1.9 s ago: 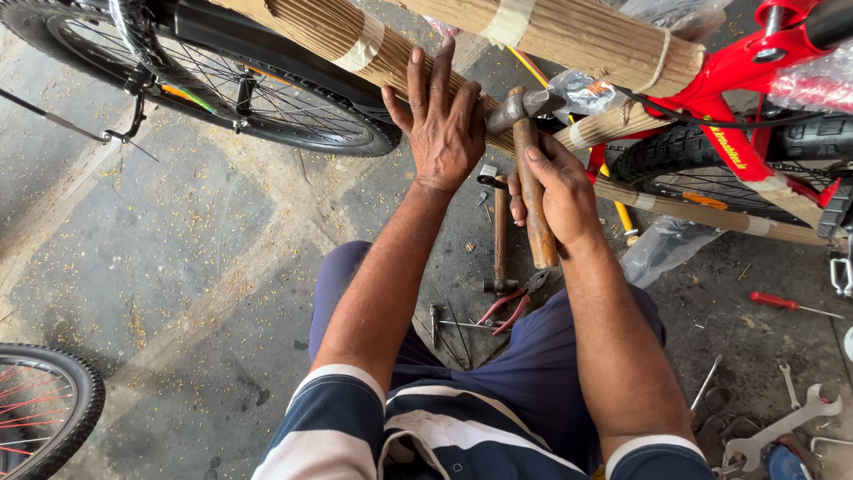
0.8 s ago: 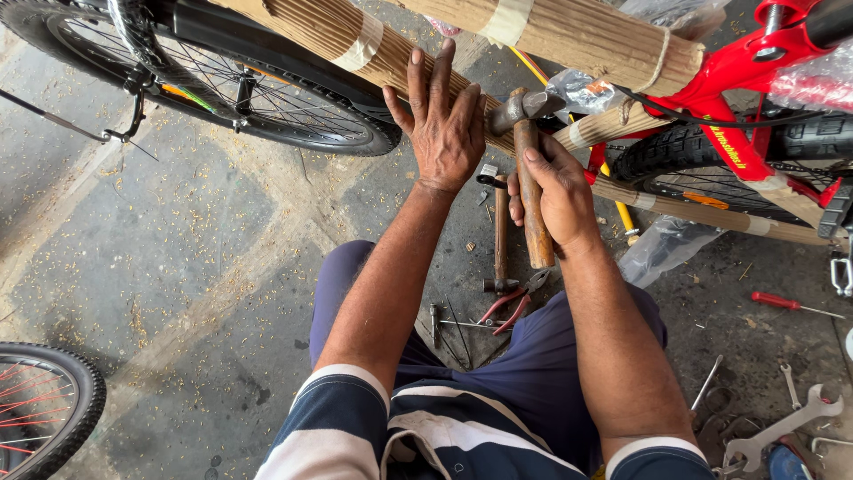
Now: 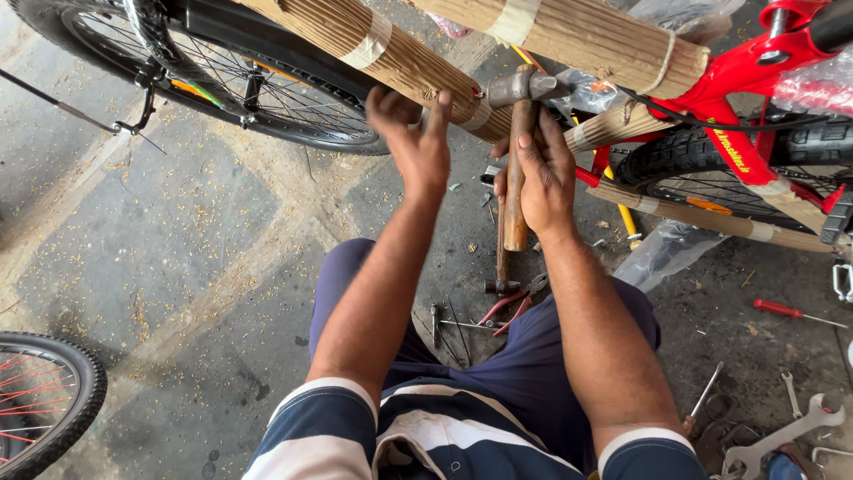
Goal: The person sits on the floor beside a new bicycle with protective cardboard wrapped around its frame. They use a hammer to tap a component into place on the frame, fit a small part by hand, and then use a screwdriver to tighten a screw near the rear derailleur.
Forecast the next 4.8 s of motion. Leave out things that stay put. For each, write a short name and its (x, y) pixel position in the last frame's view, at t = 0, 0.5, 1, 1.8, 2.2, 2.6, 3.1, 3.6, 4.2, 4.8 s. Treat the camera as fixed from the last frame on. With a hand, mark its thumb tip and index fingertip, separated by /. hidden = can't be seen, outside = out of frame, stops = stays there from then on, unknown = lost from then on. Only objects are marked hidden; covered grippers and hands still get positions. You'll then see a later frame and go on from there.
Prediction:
cross-peen hammer with wooden handle: (521, 147) (501, 145) (496, 141) (517, 177) (535, 185) (547, 187) (556, 197) (552, 194) (524, 189) (510, 131)
left hand: (442, 100)/(382, 93) (448, 96)/(428, 82) (448, 96)/(427, 85) (490, 99)/(481, 85) (483, 105)/(482, 85) (480, 103)/(483, 88) (483, 97)/(480, 84) (491, 102)/(476, 85) (465, 131)/(459, 61) (448, 101)/(451, 58)
right hand: (524, 135)/(526, 99) (510, 131)/(517, 96) (506, 130)/(510, 99) (526, 181)/(542, 131) (539, 187)/(558, 138) (543, 186)/(562, 137) (536, 196)/(561, 139) (533, 195)/(552, 142) (517, 178)/(517, 138) (516, 120)/(535, 82)

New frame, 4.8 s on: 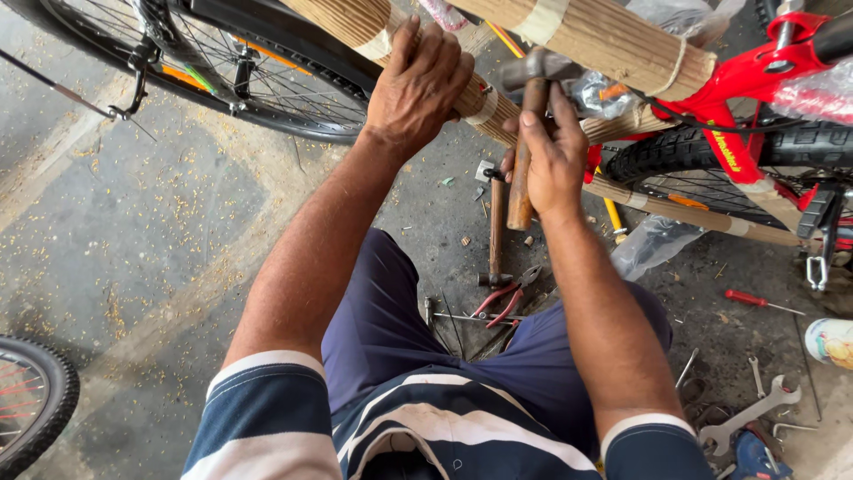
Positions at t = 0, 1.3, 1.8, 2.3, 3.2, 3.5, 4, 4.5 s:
cross-peen hammer with wooden handle: (529, 127) (507, 262) (516, 258) stops
thin pointed metal rod: (452, 321) (452, 321) (452, 321) (452, 321) (452, 321) (452, 321) (457, 308) (463, 293)
black cable tie: (443, 340) (443, 340) (443, 340) (443, 340) (443, 340) (443, 340) (457, 324) (474, 306)
right hand: (523, 116)/(540, 79) (519, 285)/(517, 269) (499, 269)/(498, 270) (436, 240)/(445, 239) (513, 228)/(514, 227) (475, 279)/(470, 272) (430, 288)/(422, 268) (449, 281)/(446, 274)

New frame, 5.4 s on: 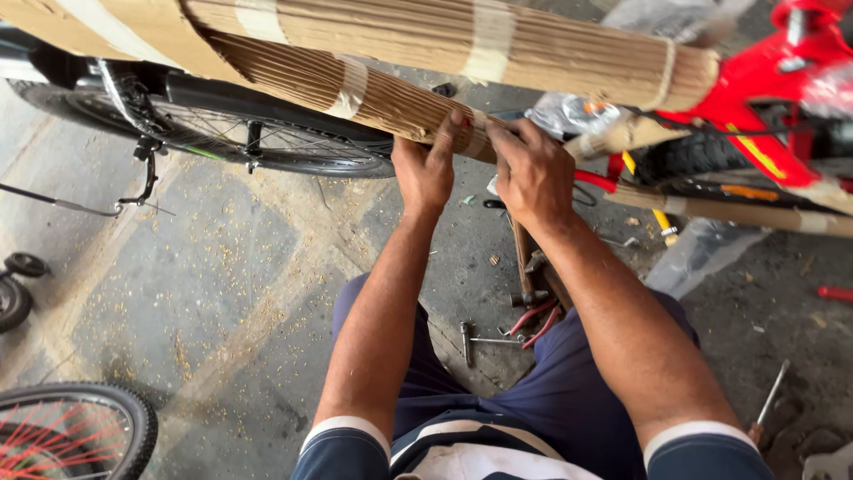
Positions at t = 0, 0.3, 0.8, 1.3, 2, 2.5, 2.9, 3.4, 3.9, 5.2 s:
thin pointed metal rod: (500, 188) (503, 120) (500, 118) (495, 115) (487, 117) hidden hidden hidden hidden (434, 266)
black cable tie: hidden hidden (513, 110) hidden hidden hidden hidden hidden (437, 266) (431, 287)
left hand: (457, 115)/(443, 108) (459, 118)/(448, 114) (464, 118)/(452, 116) (459, 113)/(445, 107) (455, 109)/(443, 104) (453, 108)/(442, 102) (452, 110)/(440, 101) (438, 198)/(467, 204) (429, 232)/(456, 216) (401, 215)/(409, 193)
right hand: (501, 148)/(489, 124) (509, 154)/(494, 128) (505, 147)/(495, 119) (510, 140)/(497, 120) (497, 117)/(502, 125) (501, 120)/(502, 127) (504, 118)/(502, 125) (481, 231)/(484, 224) (456, 253)/(445, 244) (462, 210)/(460, 205)

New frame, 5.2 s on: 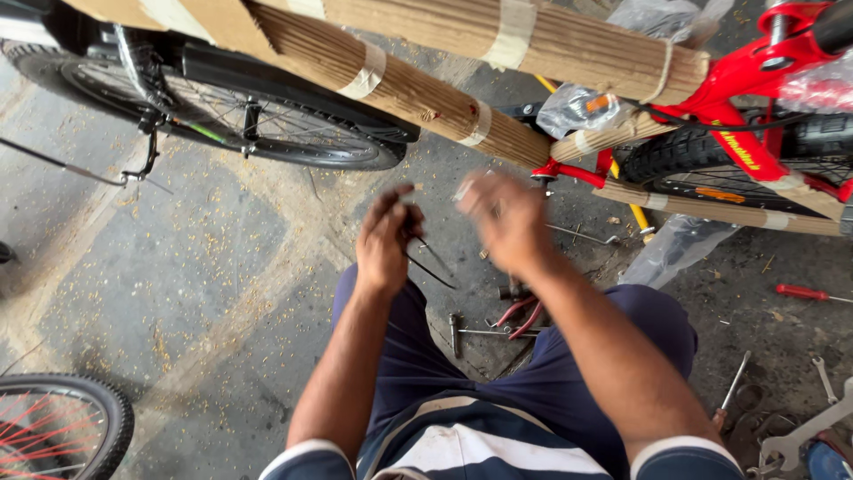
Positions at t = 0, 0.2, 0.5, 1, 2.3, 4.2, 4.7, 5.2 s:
thin pointed metal rod: (432, 253) (444, 228) (463, 188) (457, 187) (457, 190) hidden (472, 283) (472, 283)
black cable tie: (429, 272) (435, 220) (445, 134) (448, 140) (452, 141) hidden (466, 299) (466, 299)
left hand: (402, 203)/(409, 182) (441, 142)/(398, 126) (488, 121)/(456, 105) (487, 133)/(461, 111) (490, 135)/(468, 114) (505, 272)/(476, 248) unknown
right hand: (465, 196)/(463, 191) (490, 115)/(491, 105) (496, 109)/(499, 101) (487, 113)/(490, 106) (484, 111)/(489, 102) (511, 174)/(528, 168) unknown

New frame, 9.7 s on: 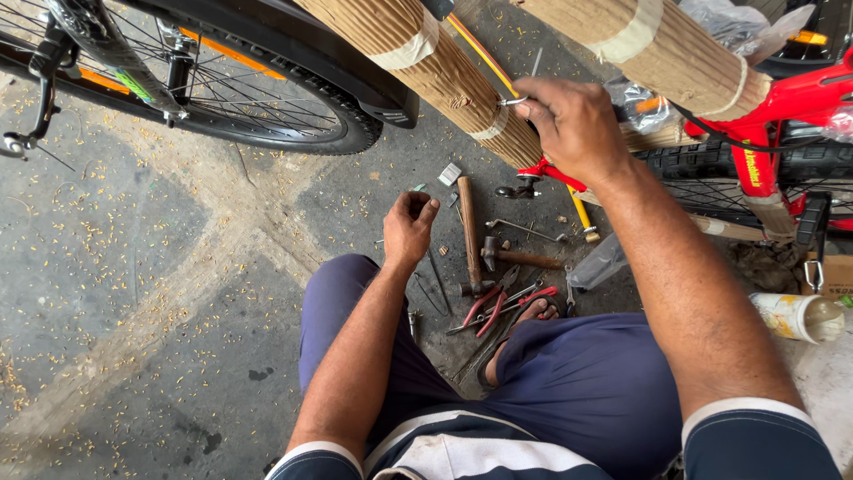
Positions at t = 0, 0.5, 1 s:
silver L-shaped hex key: (532, 79) (517, 103) (525, 133)

